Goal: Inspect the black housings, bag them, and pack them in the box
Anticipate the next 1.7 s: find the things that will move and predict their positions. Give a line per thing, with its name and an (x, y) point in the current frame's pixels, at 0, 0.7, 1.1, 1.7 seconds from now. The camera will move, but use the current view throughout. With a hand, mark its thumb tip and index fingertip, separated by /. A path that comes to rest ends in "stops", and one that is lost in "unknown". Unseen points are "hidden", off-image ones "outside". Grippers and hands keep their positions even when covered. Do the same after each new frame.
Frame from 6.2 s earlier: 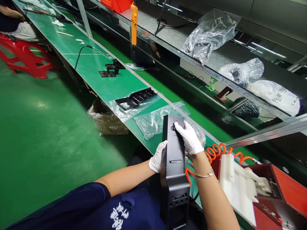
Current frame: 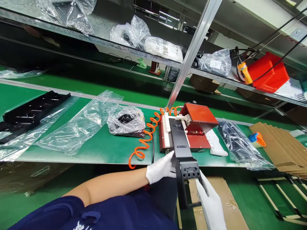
long black plastic housing: (182, 157) (181, 149) stops
left hand: (176, 150)/(185, 159) (163, 151)/(168, 142) stops
right hand: (196, 178)/(196, 171) (199, 132)/(214, 122) unknown

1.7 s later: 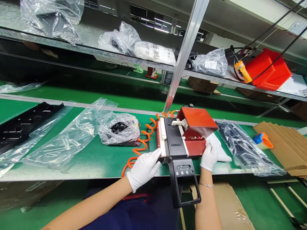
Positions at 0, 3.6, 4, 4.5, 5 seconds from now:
long black plastic housing: (178, 157) outside (165, 152) (99, 124) (103, 125)
left hand: (157, 162)/(163, 149) (139, 169)/(159, 157) (139, 201)/(141, 187) (95, 143)/(97, 139) (101, 140)/(104, 135)
right hand: (209, 145)/(206, 142) outside/(264, 224) (196, 127)/(190, 109) (107, 172)/(129, 148) (135, 162)/(136, 150)

